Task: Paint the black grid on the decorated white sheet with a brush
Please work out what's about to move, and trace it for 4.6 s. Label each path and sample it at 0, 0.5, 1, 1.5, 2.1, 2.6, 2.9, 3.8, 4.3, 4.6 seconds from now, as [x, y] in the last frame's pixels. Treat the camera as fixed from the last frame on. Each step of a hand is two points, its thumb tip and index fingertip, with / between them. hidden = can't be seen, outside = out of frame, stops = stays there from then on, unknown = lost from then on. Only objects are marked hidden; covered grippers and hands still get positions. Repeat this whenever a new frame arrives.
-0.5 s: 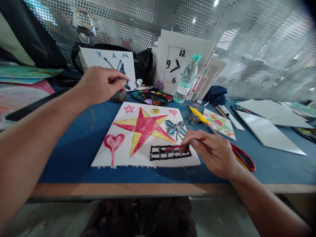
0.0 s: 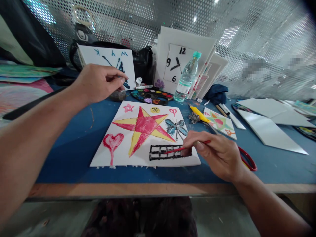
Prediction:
red paintbrush: [186, 147] [185, 147] [185, 147] [186, 149] [188, 150] [191, 140] [202, 127] [201, 99] [129, 77] [121, 84]
left hand: [123, 80]/[128, 80] [124, 80]/[128, 79] [124, 80]/[127, 79] [124, 80]/[127, 79] [124, 80]/[127, 80] [123, 80]/[128, 79] [124, 82]/[129, 82] [117, 83]/[123, 85] [32, 29]/[43, 41] [38, 32]/[47, 35]
right hand: [195, 146]/[185, 150] [192, 147]/[183, 149] [193, 148]/[184, 151] [196, 149]/[185, 152] [197, 149]/[186, 155] [201, 140]/[189, 142] [218, 118]/[207, 123] [197, 106]/[189, 103] [133, 76]/[128, 81] [119, 76]/[119, 83]

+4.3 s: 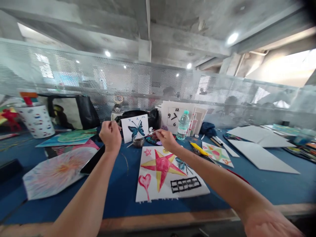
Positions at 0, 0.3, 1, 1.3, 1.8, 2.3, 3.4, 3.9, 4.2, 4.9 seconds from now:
red paintbrush: [154, 133] [144, 135] [155, 121] [163, 130] [154, 133] [154, 133] [177, 134] [193, 165] [191, 169] [188, 173]
left hand: [115, 122]/[117, 125] [117, 123]/[118, 122] [129, 125]/[131, 125] [137, 132]/[139, 130] [143, 139]/[147, 140] [144, 144]/[148, 146] [145, 147]/[149, 148] [146, 144]/[147, 144] [151, 145]/[152, 144] [150, 143]/[151, 143]
right hand: [156, 133]/[152, 135] [143, 130]/[143, 134] [157, 116]/[155, 120] [163, 126]/[163, 130] [154, 131]/[154, 134] [155, 130]/[154, 134] [176, 128]/[175, 133] [197, 151]/[195, 159] [197, 160]/[193, 168] [192, 166]/[190, 174]

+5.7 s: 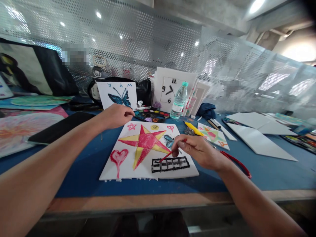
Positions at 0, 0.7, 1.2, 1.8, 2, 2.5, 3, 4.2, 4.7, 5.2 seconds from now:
red paintbrush: [171, 153] [172, 153] [173, 152] [178, 148] [178, 147] [178, 147] [180, 146] [178, 149] [171, 154] [173, 153]
right hand: [178, 144]/[174, 153] [180, 143]/[176, 152] [181, 142]/[177, 152] [186, 136]/[180, 146] [184, 135]/[182, 145] [183, 135]/[181, 146] [183, 136]/[182, 147] [185, 136]/[181, 147] [178, 143]/[176, 150] [178, 144]/[177, 151]

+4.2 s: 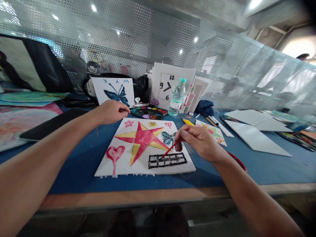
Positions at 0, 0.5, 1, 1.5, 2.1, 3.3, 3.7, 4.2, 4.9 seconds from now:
red paintbrush: [174, 145] [167, 150] [169, 149] [170, 149] [171, 149] [171, 148] [175, 146] [176, 146] [176, 150]
right hand: [181, 132]/[177, 143] [174, 139]/[172, 146] [174, 140]/[173, 147] [175, 138]/[174, 146] [176, 138]/[175, 145] [177, 136]/[175, 144] [179, 134]/[179, 143] [179, 135]/[179, 144] [180, 137]/[178, 146]

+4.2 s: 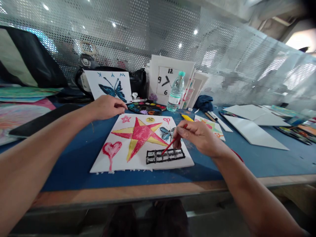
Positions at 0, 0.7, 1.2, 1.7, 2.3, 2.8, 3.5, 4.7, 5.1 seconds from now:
red paintbrush: [173, 141] [174, 145] [173, 146] [174, 141] [174, 128] [120, 88] hidden [135, 102] [139, 98]
left hand: [124, 110]/[125, 109] [122, 109]/[125, 109] [121, 110]/[125, 109] [122, 109]/[125, 109] [106, 93]/[112, 92] [67, 73]/[65, 64] [71, 76]/[69, 66] [78, 80]/[80, 74] [85, 82]/[90, 78]
right hand: [176, 130]/[176, 139] [177, 131]/[176, 141] [178, 132]/[176, 142] [178, 127]/[179, 137] [184, 113]/[182, 121] [129, 79]/[124, 85] unknown

